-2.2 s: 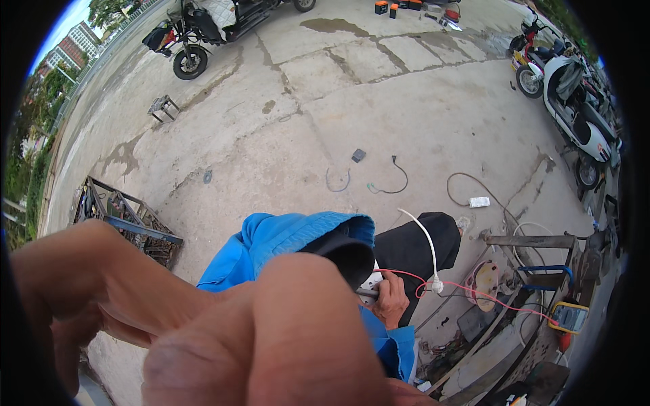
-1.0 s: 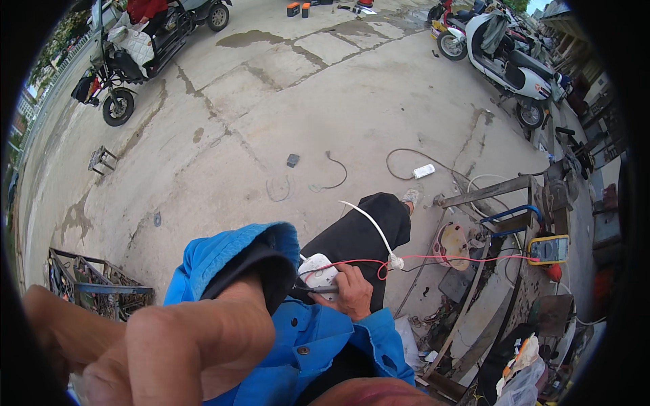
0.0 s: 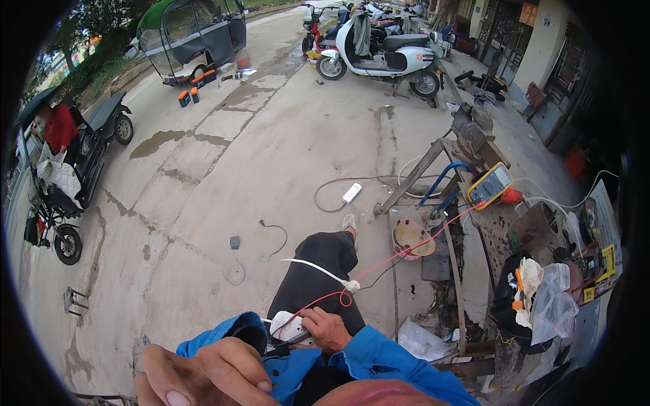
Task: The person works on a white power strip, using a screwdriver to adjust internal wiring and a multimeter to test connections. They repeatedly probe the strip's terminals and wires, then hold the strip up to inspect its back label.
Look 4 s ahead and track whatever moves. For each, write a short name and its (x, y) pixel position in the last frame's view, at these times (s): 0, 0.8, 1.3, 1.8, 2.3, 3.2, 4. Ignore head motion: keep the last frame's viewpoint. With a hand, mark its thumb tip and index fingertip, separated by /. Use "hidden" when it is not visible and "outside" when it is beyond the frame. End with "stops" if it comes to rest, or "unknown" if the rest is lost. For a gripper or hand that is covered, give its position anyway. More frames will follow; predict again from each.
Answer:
white plug with cord: (349, 284) (317, 267) (320, 264) (315, 267) (309, 267) (311, 272) (326, 270)
red multimeter probe lead: (364, 273) (372, 271) (375, 266) (377, 268) (376, 271) (381, 270) (383, 279)
dark metal hand tool: (298, 339) (299, 339) (304, 337) (301, 341) (302, 341) (300, 338) (310, 345)
left hand: outside (350, 297)/(357, 286) (357, 292)/(357, 281) (355, 293)/(357, 279) (353, 292)/(355, 279) (354, 296)/(357, 286) (364, 298)/(363, 288)

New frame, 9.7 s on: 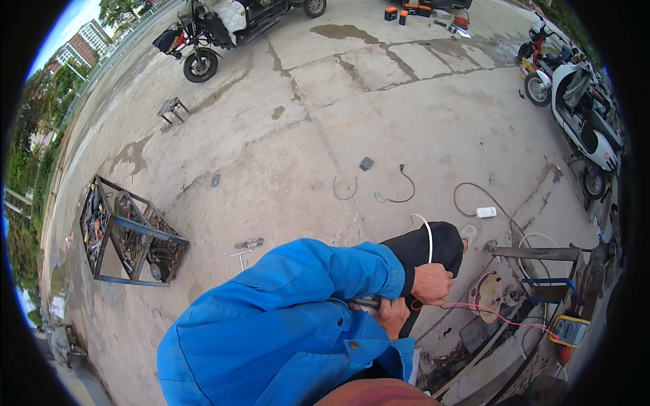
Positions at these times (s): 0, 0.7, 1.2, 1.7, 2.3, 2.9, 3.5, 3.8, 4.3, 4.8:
white power strip: hidden hidden hidden (355, 305) (357, 310) (377, 300) (363, 308) (361, 310) (366, 308) (379, 317)
white plug with cord: (431, 252) (430, 253) (430, 251) (424, 256) (431, 264) (444, 257) (423, 252) (426, 251) (432, 255) (432, 255)
red multimeter probe lead: (459, 306) (460, 306) (458, 305) (458, 307) (456, 310) (442, 308) (440, 311) (441, 307) (453, 310) (455, 311)
black multimeter probe lead: (449, 309) (450, 309) (451, 308) (451, 315) (453, 322) (455, 313) (450, 313) stops
dark metal hand tool: (366, 302) (367, 302) (362, 301) (347, 303) (350, 305) (360, 303) (352, 307) (362, 306) (367, 305) (395, 332)
left hand: (438, 303)/(436, 292) (441, 304)/(436, 295) (442, 304)/(440, 293) (437, 306)/(435, 299) (440, 313)/(435, 305) (464, 267)/(454, 269) (437, 299)/(437, 290) (435, 298)/(436, 289) (434, 306)/(440, 294) (437, 309)/(442, 295)
right hand: (353, 302)/(380, 290) (354, 303)/(381, 285) (352, 304)/(377, 289) (339, 307)/(367, 289) (348, 310)/(369, 294) (356, 307)/(382, 300) (346, 308)/(370, 294) (349, 306)/(376, 288) (354, 304)/(380, 296) (387, 329)/(406, 335)

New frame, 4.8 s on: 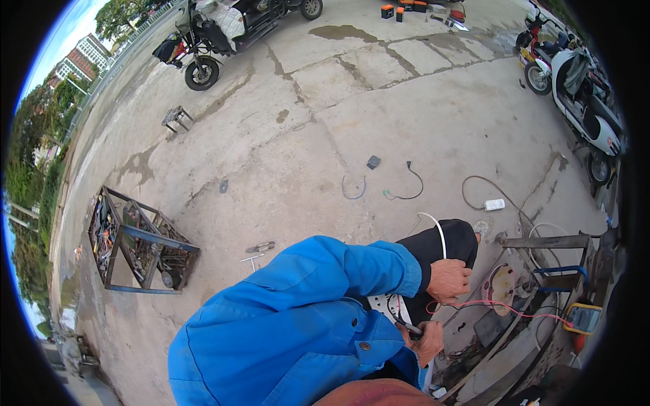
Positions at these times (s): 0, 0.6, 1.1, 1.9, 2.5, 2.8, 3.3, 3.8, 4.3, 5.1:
red multimeter probe lead: (469, 303) (484, 322) (484, 281) (487, 327) (491, 305) (490, 317) (497, 333) (494, 320) (495, 320) (498, 332)
black multimeter probe lead: (462, 308) (476, 330) (451, 313) (482, 326) (480, 314) (484, 318) (466, 331) (484, 318) (478, 322) (492, 331)
dark metal hand tool: (410, 328) (456, 353) (430, 346) hidden hidden hidden hidden hidden hidden hidden
left hand: (451, 303)/(456, 289) (481, 312)/(460, 319) (480, 284)/(480, 291) (455, 309)/(457, 312) (462, 323)/(468, 319) (459, 315)/(458, 316) (463, 318)/(467, 310) (483, 313)/(488, 301) (484, 323)/(488, 320) (471, 326)/(466, 328)
right hand: (402, 325)/(422, 330) (458, 345)/(465, 341) (435, 343)/(443, 336) (507, 331)/(508, 322) (493, 309)/(495, 301) (506, 324)/(502, 310) (504, 338)/(500, 327) (490, 322)/(486, 317) (484, 318)/(483, 318) (520, 338)/(517, 333)

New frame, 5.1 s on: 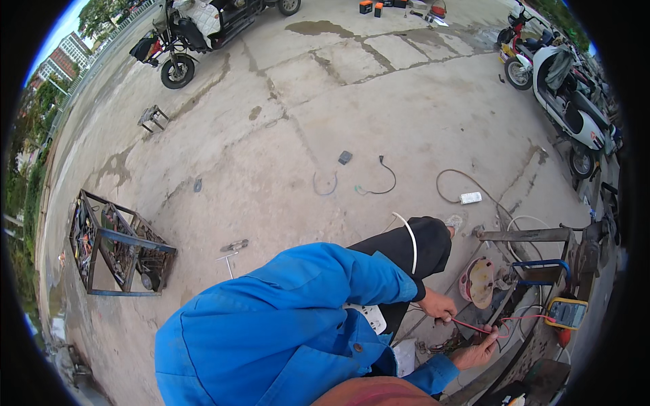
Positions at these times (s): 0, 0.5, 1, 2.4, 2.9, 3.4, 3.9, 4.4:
red multimeter probe lead: (475, 328) (476, 348) (463, 313) (459, 318) (446, 318) (437, 326) (440, 331) (443, 325)
black multimeter probe lead: (469, 327) (473, 350) (447, 318) (452, 322) (444, 321) (442, 325) (447, 328) (451, 324)
dark metal hand tool: hidden hidden hidden (454, 322) (457, 330) (446, 340) (453, 347) (453, 345)
right hand: (499, 334)/(496, 328) (522, 379)/(522, 372) (456, 330)/(453, 328) (476, 322)/(472, 310) (461, 319)/(453, 310) (456, 331)/(449, 321) (456, 335)/(454, 327) (462, 334)/(458, 326)

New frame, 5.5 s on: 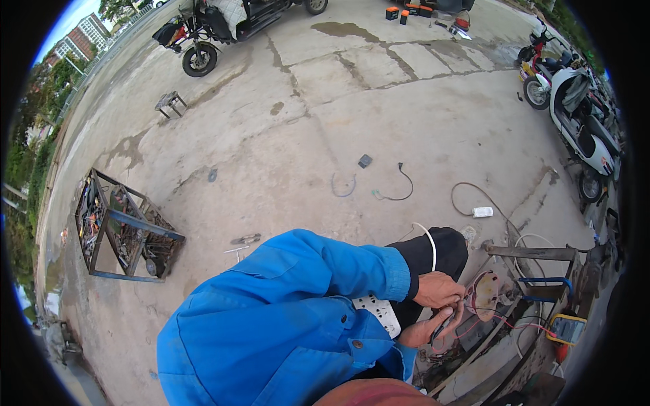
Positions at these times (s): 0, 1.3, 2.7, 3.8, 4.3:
red multimeter probe lead: (472, 309) (466, 313) (472, 319) stops
black multimeter probe lead: (471, 313) (462, 324) (465, 327) stops
left hand: (456, 301)/(455, 297) (443, 305)/(447, 296) (446, 312)/(449, 301) (446, 307)/(442, 298) (453, 307)/(449, 301)

